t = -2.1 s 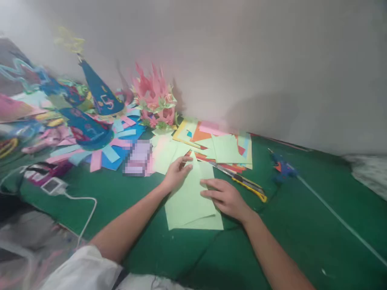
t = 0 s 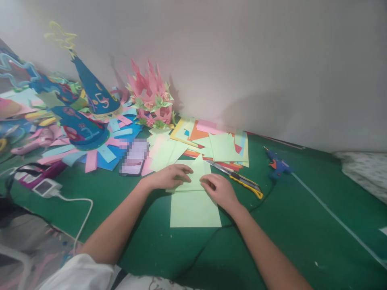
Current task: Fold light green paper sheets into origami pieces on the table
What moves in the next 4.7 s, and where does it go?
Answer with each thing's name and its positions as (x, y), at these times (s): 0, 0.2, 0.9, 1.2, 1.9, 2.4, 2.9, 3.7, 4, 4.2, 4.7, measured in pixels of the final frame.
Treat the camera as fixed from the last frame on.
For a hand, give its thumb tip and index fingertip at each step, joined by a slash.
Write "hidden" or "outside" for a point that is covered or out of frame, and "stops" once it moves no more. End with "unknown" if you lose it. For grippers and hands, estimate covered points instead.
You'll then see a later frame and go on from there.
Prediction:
right hand: (204, 182)/(201, 182) (203, 182)/(200, 183) (204, 183)/(200, 183) (209, 191)/(198, 191) (206, 192)/(197, 192) (198, 194)/(186, 192) (189, 196)/(177, 193) (186, 195)/(175, 190) (185, 194)/(176, 189) (184, 194)/(176, 189) (188, 196)/(179, 193)

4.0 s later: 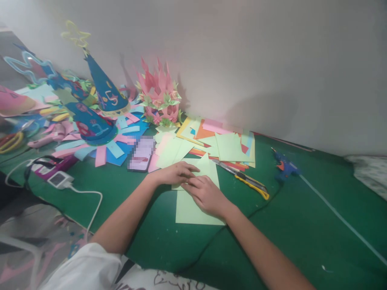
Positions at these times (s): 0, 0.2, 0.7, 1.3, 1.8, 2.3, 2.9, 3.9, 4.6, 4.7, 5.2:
left hand: (191, 180)/(197, 183) (191, 180)/(196, 183) (189, 178)/(198, 183) (187, 179)/(195, 184) (187, 178)/(197, 182) (188, 180)/(197, 182) (191, 188)/(201, 181) stops
right hand: (191, 192)/(181, 187) (190, 191)/(182, 186) (193, 194)/(185, 191) (184, 194)/(174, 189) (189, 195)/(182, 190) (215, 197)/(207, 191) (213, 197)/(205, 187) (205, 199)/(199, 189) (219, 199)/(211, 192) (221, 197)/(213, 190) (212, 195)/(203, 182)

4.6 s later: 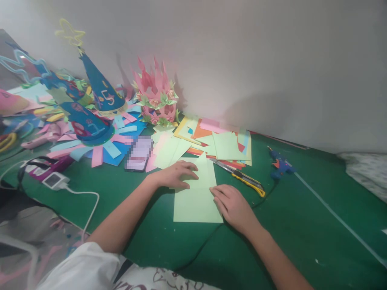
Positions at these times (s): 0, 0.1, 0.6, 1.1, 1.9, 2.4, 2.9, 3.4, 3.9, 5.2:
yellow utility knife: (245, 179) (245, 179) (245, 179) (245, 179) (245, 179) (245, 179) (245, 179) (245, 179) (241, 177) (236, 178)
left hand: (190, 188)/(199, 181) (189, 188)/(199, 181) (190, 188)/(200, 179) (191, 188)/(200, 179) (190, 188)/(200, 179) (190, 188)/(200, 180) (177, 187)/(193, 179) (170, 186)/(191, 178) (187, 178)/(189, 174) (195, 193)/(199, 173)
right hand: (216, 197)/(208, 190) (218, 195)/(211, 189) (209, 194)/(201, 181) (206, 196)/(198, 186) (216, 198)/(209, 190) (196, 199)/(189, 190) (198, 198)/(189, 191) (209, 195)/(201, 191) (234, 180)/(229, 170) (231, 178)/(222, 170)

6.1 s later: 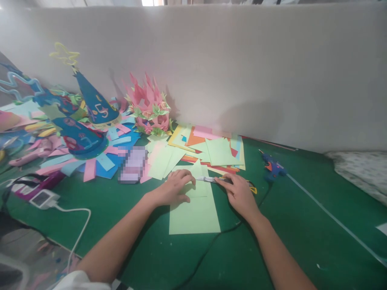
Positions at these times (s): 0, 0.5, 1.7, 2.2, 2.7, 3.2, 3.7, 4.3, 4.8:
yellow utility knife: (230, 184) (233, 183) (230, 186) (231, 189) (233, 192) (227, 191) (228, 193) (223, 193) (219, 193)
left hand: (189, 201)/(195, 187) (189, 201)/(198, 182) (187, 183)/(197, 182) (182, 181)/(195, 181) stops
right hand: (227, 185)/(214, 179) (230, 185)/(217, 177) (221, 187)/(210, 185) (222, 189)/(210, 186) (224, 191)/(214, 187) (217, 191)/(209, 187) (220, 191)/(210, 189) (213, 193)/(204, 189) (209, 193)/(202, 190)

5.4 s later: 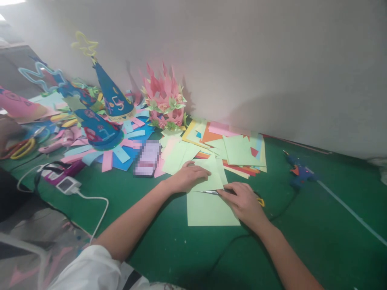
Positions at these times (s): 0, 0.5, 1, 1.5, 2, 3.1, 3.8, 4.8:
yellow utility knife: (235, 196) (227, 193) (228, 195) (223, 195) (223, 197) (218, 197) (224, 201) (267, 192)
left hand: (196, 178)/(207, 181) (198, 178)/(207, 181) (203, 178)/(206, 182) (202, 178)/(210, 179) (201, 178)/(209, 179) (202, 178)/(210, 177) (202, 177)/(210, 179) (205, 193)/(214, 172)
right hand: (225, 194)/(216, 191) (217, 191)/(209, 190) (218, 193)/(210, 191) (213, 193)/(205, 190) (212, 195)/(205, 192) (207, 195)/(200, 191) (218, 203)/(207, 198) (226, 183)/(224, 173)

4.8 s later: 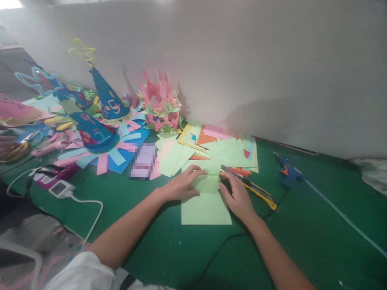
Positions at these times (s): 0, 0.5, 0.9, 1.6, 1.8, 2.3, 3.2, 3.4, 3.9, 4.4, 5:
light green paper sheet with pointed fold: (209, 177) (212, 176) (231, 155) (233, 156) stops
light green rectangular paper sheet: (205, 205) (205, 205) (205, 205) (205, 205) (205, 205) (204, 191) (212, 200) (214, 203) (212, 197) (212, 201) (214, 205)
left hand: (200, 194)/(209, 173) (199, 182)/(205, 172) (180, 162)/(178, 156) (182, 168)/(180, 156) (182, 167)/(181, 158) (182, 168)/(182, 160) (197, 178)/(194, 168) (198, 179)/(195, 173) (195, 171)/(191, 171) (198, 172)/(193, 174) (200, 179)/(195, 175)
right hand: (220, 184)/(218, 175) (224, 182)/(228, 183) (238, 174)/(239, 164) (236, 176)/(244, 161) (229, 181)/(229, 166) (215, 195)/(209, 187) (234, 181)/(235, 169) (225, 184)/(226, 175) (228, 187)/(222, 183) (223, 189)/(216, 182) (209, 186)/(210, 171)

